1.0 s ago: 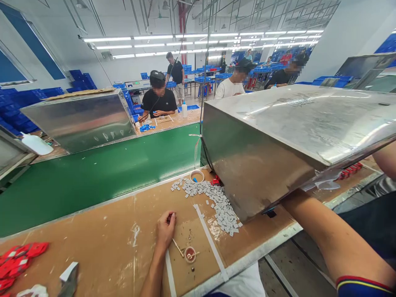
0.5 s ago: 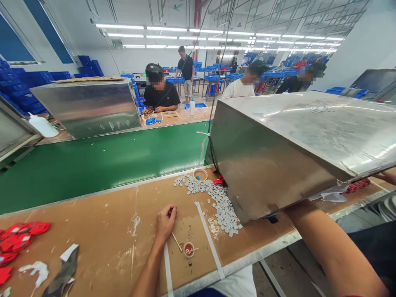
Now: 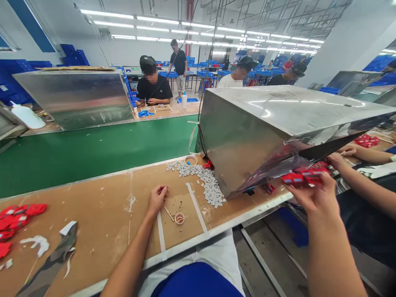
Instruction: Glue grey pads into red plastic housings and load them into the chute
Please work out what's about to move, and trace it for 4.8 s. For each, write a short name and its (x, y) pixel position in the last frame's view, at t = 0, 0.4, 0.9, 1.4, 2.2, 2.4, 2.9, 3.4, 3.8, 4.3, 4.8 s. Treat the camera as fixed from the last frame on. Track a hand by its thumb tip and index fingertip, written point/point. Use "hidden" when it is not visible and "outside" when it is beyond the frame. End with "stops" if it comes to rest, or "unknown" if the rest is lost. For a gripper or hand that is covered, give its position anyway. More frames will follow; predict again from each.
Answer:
bunch of red plastic housings: (304, 175) (249, 214) (152, 188) (156, 186) stops
red plastic housing: hidden hidden hidden hidden (157, 196) (164, 200) (169, 200) stops
thin wooden glue stick: (182, 218) (182, 218) (182, 218) (182, 218) (182, 218) (182, 218) (180, 215) (181, 213) (179, 193) stops
left hand: (167, 187)/(168, 188) (156, 188)/(157, 188) (134, 187)/(136, 187) (149, 195)/(150, 187) (163, 196)/(162, 186) (170, 202)/(171, 193) (173, 203)/(172, 189) (174, 202)/(174, 194) stops
right hand: (324, 175)/(302, 171) (258, 215)/(243, 196) (155, 197)/(146, 186) (173, 185)/(173, 183) (188, 196)/(184, 193) (191, 222)/(182, 216) (179, 212)/(178, 218) (179, 208)/(181, 211) (182, 190)/(183, 192) (176, 193)/(178, 196) (177, 191)/(179, 194)

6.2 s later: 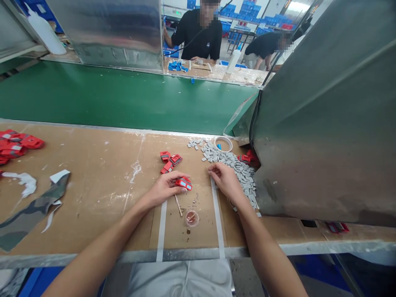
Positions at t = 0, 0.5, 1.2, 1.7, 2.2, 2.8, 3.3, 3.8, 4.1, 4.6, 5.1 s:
red plastic housing: (183, 183) (185, 184) (186, 187) (186, 188) (186, 187) (186, 188) (188, 193) (187, 184) (189, 181) stops
small grey pad: (209, 171) (199, 175) (193, 181) (191, 186) (190, 186) (190, 187) hidden hidden hidden hidden hidden
left hand: (188, 190)/(189, 178) (189, 191)/(189, 180) (189, 193)/(191, 179) (189, 193)/(191, 183) (188, 190)/(192, 182) (188, 191)/(193, 183) (186, 193)/(192, 188) (184, 186)/(187, 181) (186, 186)/(189, 180) (187, 183)/(189, 183) (188, 183)/(189, 179)
right hand: (210, 172)/(209, 172) (198, 176)/(200, 176) (193, 182)/(192, 182) (193, 184)/(191, 188) (193, 185)/(190, 188) (190, 186)/(189, 188) (190, 189)/(191, 193) (191, 189)/(185, 180) (190, 186)/(188, 178) stops

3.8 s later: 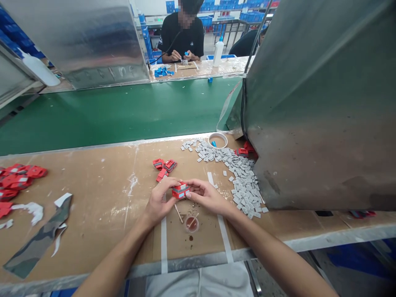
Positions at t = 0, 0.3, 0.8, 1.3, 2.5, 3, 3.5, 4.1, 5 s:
red plastic housing: (181, 191) (183, 186) (186, 186) (186, 186) (239, 203) (359, 213) (343, 216) stops
red plastic housing: (161, 175) (161, 175) (161, 175) (161, 175) (161, 175) (158, 175) (164, 184) (170, 189) (168, 186)
left hand: (179, 192)/(181, 186) (181, 192)/(183, 185) (182, 188)/(184, 189) (183, 189)/(184, 185) (168, 178)/(167, 169) (162, 174)/(160, 168) (161, 177)/(169, 173) (170, 184)/(176, 187) (176, 193)/(175, 182)
right hand: (184, 195)/(180, 186) (184, 192)/(183, 183) (185, 193)/(182, 184) (185, 192)/(184, 184) (254, 215)/(251, 219) (355, 215)/(351, 217) (336, 247)/(337, 246) (195, 213)/(193, 208) (197, 219)/(197, 222)

